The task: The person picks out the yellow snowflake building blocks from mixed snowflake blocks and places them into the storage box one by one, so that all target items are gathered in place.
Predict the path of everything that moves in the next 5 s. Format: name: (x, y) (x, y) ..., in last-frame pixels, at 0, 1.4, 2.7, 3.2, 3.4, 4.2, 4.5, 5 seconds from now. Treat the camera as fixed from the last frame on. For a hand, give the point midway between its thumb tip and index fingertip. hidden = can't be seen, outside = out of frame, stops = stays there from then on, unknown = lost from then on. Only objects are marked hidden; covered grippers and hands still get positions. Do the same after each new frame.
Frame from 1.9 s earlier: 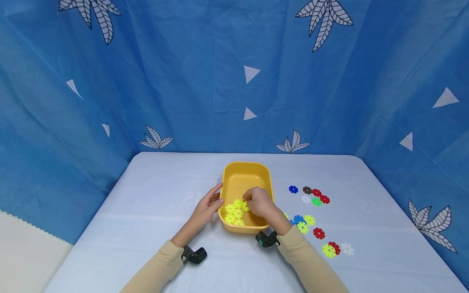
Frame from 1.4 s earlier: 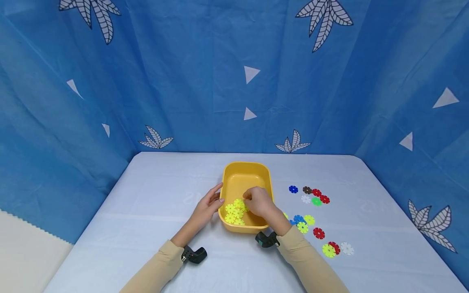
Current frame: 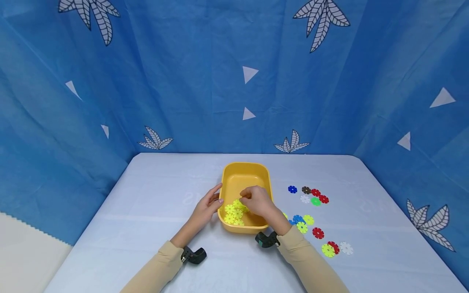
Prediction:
right hand: (239, 199) (273, 184) (279, 214) (279, 218) (279, 218) (279, 220) (279, 215) (282, 207)

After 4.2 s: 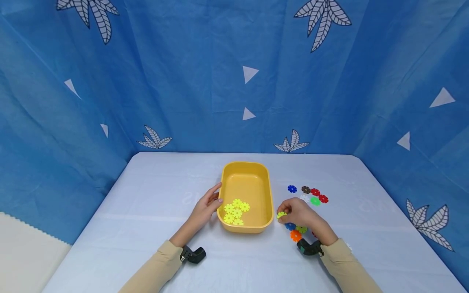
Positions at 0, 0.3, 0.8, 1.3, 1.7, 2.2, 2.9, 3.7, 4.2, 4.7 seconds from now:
yellow snowflake block: (281, 214) (282, 211) (284, 208) (285, 200) (280, 195) (271, 189) (256, 190) (240, 201) (240, 210) (241, 213)
right hand: (279, 220) (279, 214) (282, 207) (283, 199) (279, 191) (270, 186) (255, 187) (239, 200) (237, 209) (238, 213)

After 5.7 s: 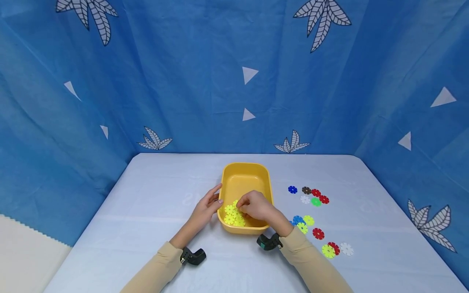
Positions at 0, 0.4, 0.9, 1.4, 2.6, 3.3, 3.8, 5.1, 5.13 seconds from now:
yellow snowflake block: (329, 251) (329, 251) (329, 251) hidden (328, 251) (330, 239) (323, 226) (280, 195) (278, 195)
right hand: (238, 211) (237, 210) (240, 201) (272, 189) (327, 245) (326, 247) (319, 229) (276, 193) (275, 193)

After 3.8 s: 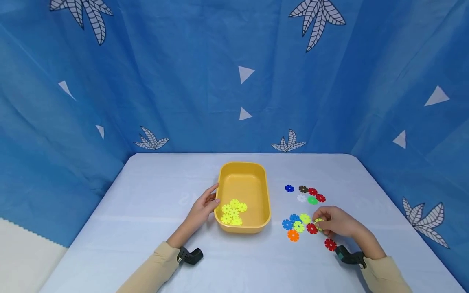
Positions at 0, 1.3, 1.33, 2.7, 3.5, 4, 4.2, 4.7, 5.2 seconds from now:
yellow snowflake block: (320, 224) (276, 194) (275, 194) (238, 204) (239, 210) stops
right hand: (315, 227) (273, 192) (272, 191) (236, 203) (235, 208) (236, 206) (237, 203) (235, 201) (247, 189)

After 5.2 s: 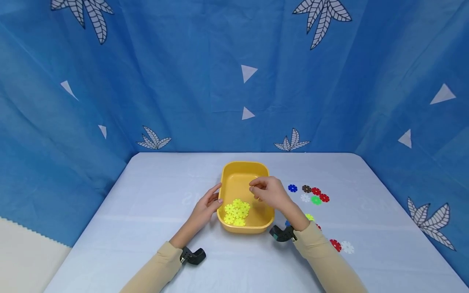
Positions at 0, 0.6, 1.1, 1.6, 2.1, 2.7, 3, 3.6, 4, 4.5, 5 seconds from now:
right hand: (250, 189) (299, 186) (310, 206) (310, 218) (310, 223) (310, 224) (309, 223) (306, 220) (306, 214) (309, 210) (309, 208)

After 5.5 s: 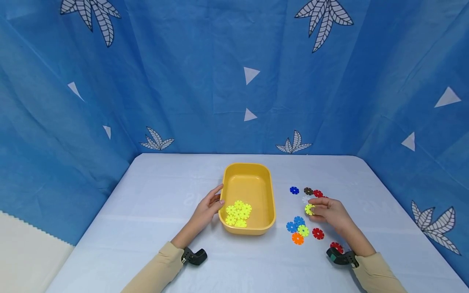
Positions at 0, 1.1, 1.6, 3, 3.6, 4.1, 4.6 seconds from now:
yellow snowflake block: (309, 209) (276, 191) (252, 195) (249, 215) (250, 219) stops
right hand: (311, 208) (278, 187) (254, 193) (247, 214) (244, 208) (245, 204) (253, 199)

